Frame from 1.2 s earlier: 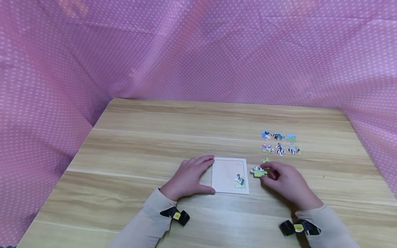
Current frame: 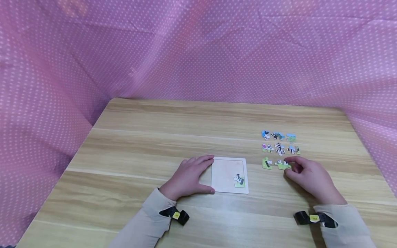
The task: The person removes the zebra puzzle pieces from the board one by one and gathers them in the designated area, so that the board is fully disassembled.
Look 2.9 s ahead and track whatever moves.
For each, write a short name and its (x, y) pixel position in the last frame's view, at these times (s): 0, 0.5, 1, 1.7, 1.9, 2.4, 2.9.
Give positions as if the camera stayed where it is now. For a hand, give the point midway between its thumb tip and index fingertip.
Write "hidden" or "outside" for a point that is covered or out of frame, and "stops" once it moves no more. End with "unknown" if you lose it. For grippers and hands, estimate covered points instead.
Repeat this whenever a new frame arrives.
green corner puzzle piece with zebra stripes: (239, 180) (239, 180) (239, 180) (238, 180) (242, 178) (263, 173) hidden
right hand: (281, 164) (260, 169) (240, 182) (238, 182) (242, 180) (263, 174) unknown

